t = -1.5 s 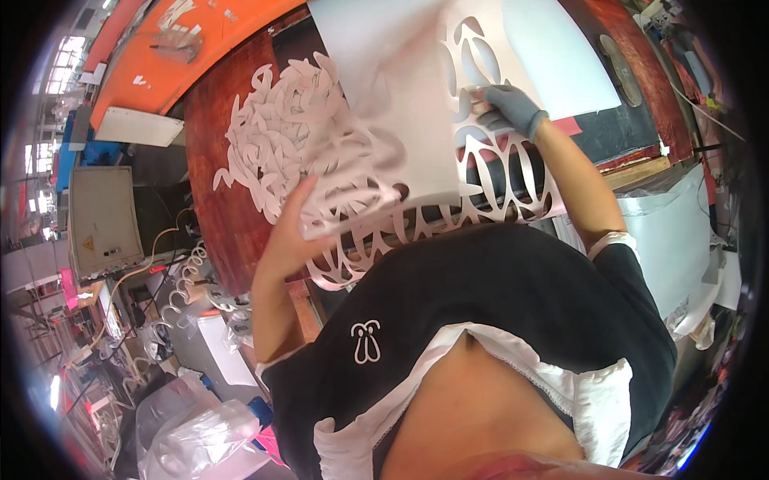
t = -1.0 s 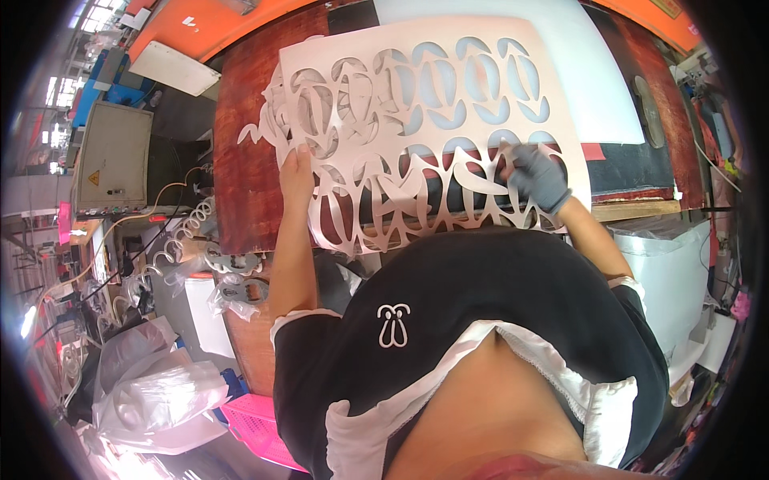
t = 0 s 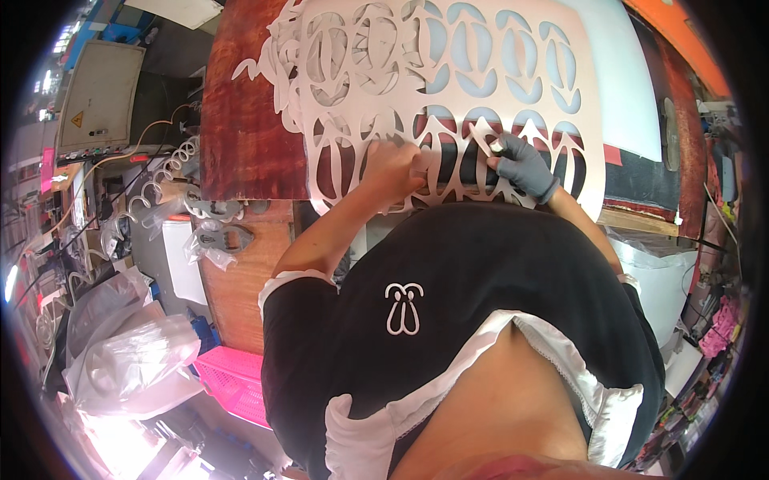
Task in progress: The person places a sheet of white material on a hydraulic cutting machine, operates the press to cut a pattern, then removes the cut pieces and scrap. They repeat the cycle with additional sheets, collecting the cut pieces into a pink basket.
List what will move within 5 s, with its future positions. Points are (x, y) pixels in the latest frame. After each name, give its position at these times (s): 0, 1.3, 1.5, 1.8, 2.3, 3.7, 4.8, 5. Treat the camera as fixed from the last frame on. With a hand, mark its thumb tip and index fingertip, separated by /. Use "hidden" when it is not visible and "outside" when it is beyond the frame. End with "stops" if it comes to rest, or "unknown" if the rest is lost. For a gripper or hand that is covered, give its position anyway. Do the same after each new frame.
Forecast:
perforated pale pink scrap sheet: (442, 132) (445, 126) (446, 127) (444, 117) (447, 110) (625, 310) (421, 416) (411, 411)
left hand: (417, 184)/(416, 158) (322, 103)/(307, 97) (316, 96)/(308, 109) (311, 72)/(315, 80) (288, 27)/(297, 29) (714, 313)/(706, 311) outside/(465, 474) (442, 475)/(446, 476)
right hand: (490, 162)/(491, 155) (499, 11)/outside (573, 37)/(586, 38) (579, 46)/(585, 56) (637, 32)/(636, 29) (584, 465)/(589, 460) (331, 468)/(327, 465) (345, 449)/(339, 454)

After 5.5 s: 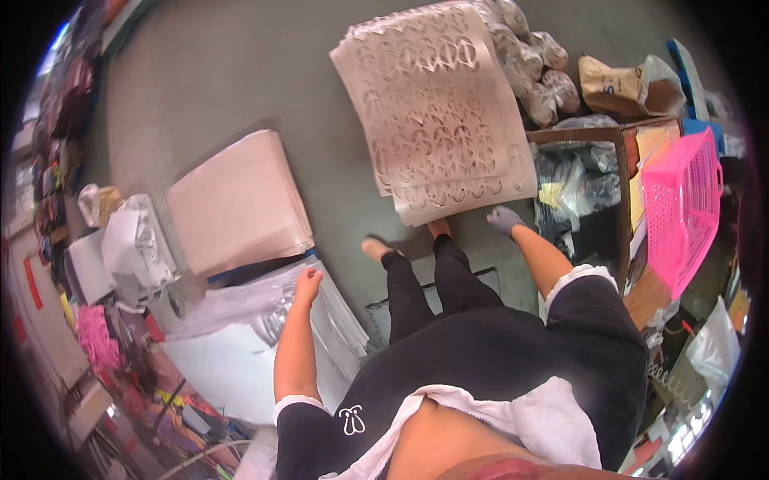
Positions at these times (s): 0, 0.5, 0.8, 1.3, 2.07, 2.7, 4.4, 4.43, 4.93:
perforated pale pink scrap sheet: (435, 98) (428, 129) (428, 126) (427, 132) (324, 80) stops
uncut pale pink sheet: (240, 204) (240, 204) (240, 204) (240, 204) (240, 204) (240, 204) (205, 237) (203, 239) (174, 227)
left hand: (321, 273)/(315, 272) (382, 185)/(365, 181) (381, 182)/(373, 183) (405, 241)/(405, 241) (335, 282)/(334, 280) (251, 323)/(238, 324) (255, 322)/(252, 323) (256, 322)/(253, 323) (171, 302)/(167, 310)
right hand: (488, 218)/(494, 218) (468, 183)/(467, 187) (473, 179)/(470, 182) (499, 228)/(499, 232) (428, 236)/(433, 239) (291, 186)/(298, 185) (182, 267)/(189, 255) (182, 271)/(188, 259) (106, 264)/(106, 268)

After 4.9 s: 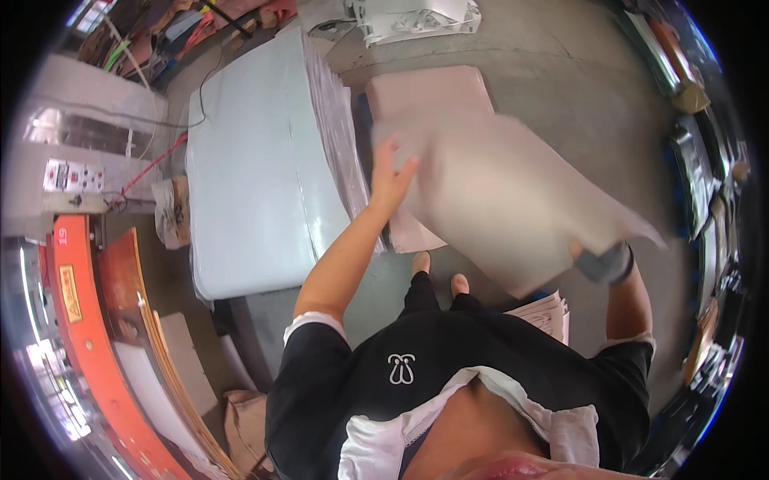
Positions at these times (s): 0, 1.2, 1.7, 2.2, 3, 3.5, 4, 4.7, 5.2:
uncut pale pink sheet: (499, 192) (310, 331) (193, 330) (149, 372) (197, 351) (206, 336) (221, 340) (196, 371) (187, 365)
left hand: (415, 166)/(398, 142) (263, 428)/(275, 419) (245, 457)/(247, 454) (190, 456)/(195, 450) (198, 439)/(202, 434) (196, 436)/(192, 435) (190, 442)/(188, 442) (221, 451)/(224, 454) (192, 444)/(191, 444)
right hand: (567, 238)/(563, 234) (310, 469)/(301, 454) (123, 432)/(116, 428) unknown

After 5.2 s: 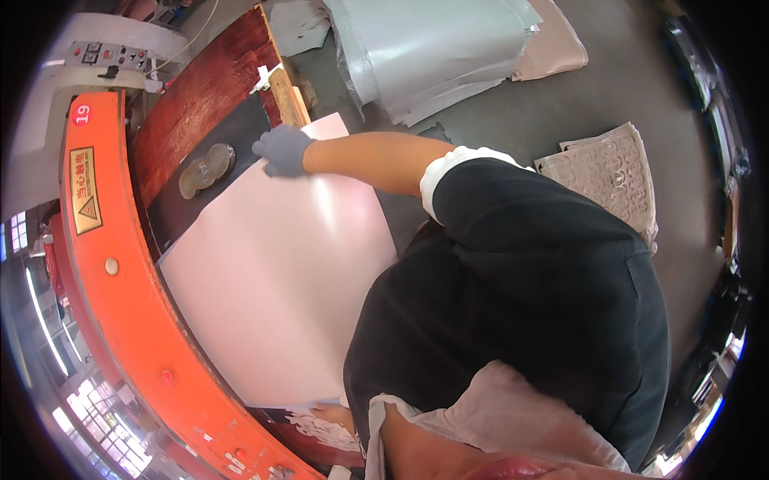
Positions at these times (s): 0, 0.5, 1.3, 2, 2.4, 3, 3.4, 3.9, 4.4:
uncut pale pink sheet: (282, 270) (283, 282) (270, 300) (271, 304) (263, 314) (261, 315) (272, 301) (266, 316) (271, 314)
bluish-white cutting board: (300, 406) (300, 406) (300, 406) (300, 406) (300, 406) (300, 406) (300, 406) (300, 406) (319, 308)
left hand: (313, 406)/(309, 407) (361, 393)/(362, 395) (312, 396)/(318, 400) (339, 399)/(331, 402) (340, 398)/(337, 400) (337, 393)/(336, 398) (357, 367)/(340, 386) (354, 359)/(335, 382) (346, 359)/(325, 380)
right hand: (267, 172)/(266, 156) (259, 171)/(260, 157) (208, 211)/(210, 210) (198, 217)/(202, 203) (214, 204)/(213, 194) (220, 210)/(222, 199) (228, 162)/(205, 146) (225, 195)/(209, 186) (218, 187)/(221, 169)

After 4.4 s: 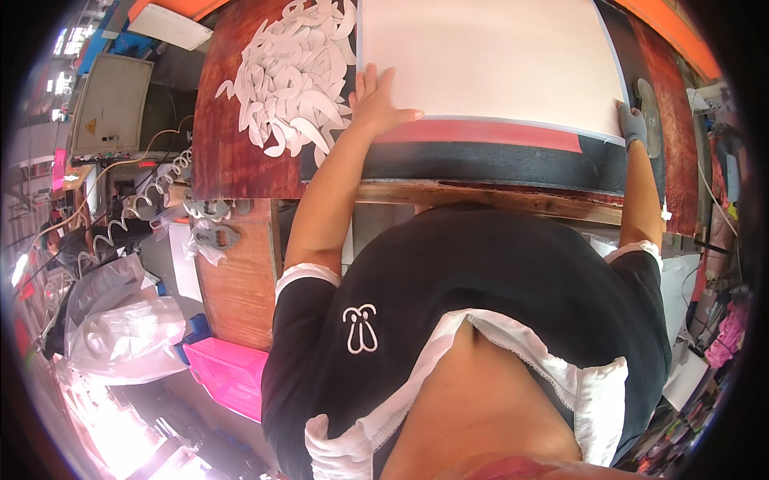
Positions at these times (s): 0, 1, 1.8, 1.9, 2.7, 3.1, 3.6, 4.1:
sole-shaped metal cutting die: (649, 116) (649, 116) (649, 116) (649, 116) (645, 110) (505, 60) (391, 74) (391, 84)
bluish-white cutting board: (487, 120) (479, 60) (495, 65) stops
left hand: (414, 114)/(386, 71) (349, 90)/(358, 77) (418, 128)/(406, 96) (417, 127)/(405, 95) (400, 119)/(393, 98) (368, 131)/(368, 115) (355, 86)/(361, 74) (379, 37)/(389, 33)
right hand: (618, 103)/(623, 112) (637, 132)/(634, 140) (624, 128)/(626, 140) (623, 121)/(625, 135) (636, 124)/(648, 117) (520, 95)/(521, 80) (405, 124)/(416, 82) (395, 139)/(403, 100)

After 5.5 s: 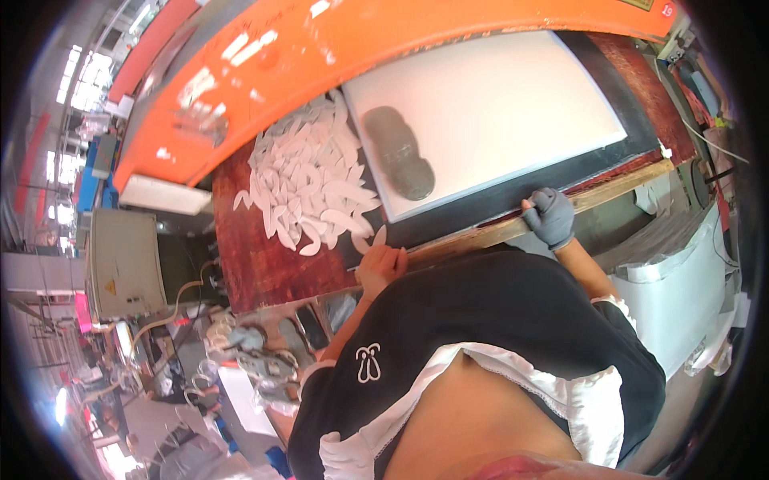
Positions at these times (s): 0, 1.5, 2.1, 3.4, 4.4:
sole-shaped metal cutting die: (399, 152) (399, 152) (399, 152) (512, 295) hidden
red and black sliding press table: (463, 216) (503, 170) (503, 326) (511, 359) (468, 211)
left hand: (402, 250)/(397, 258) (373, 223)/(365, 232) (452, 361)/(447, 365) (456, 375)/(452, 382) (368, 247)/(365, 255)
right hand: (525, 201)/(535, 204) (572, 182)/(575, 178) (535, 332)/(554, 300) (515, 327)/(532, 303) (548, 196)/(555, 194)

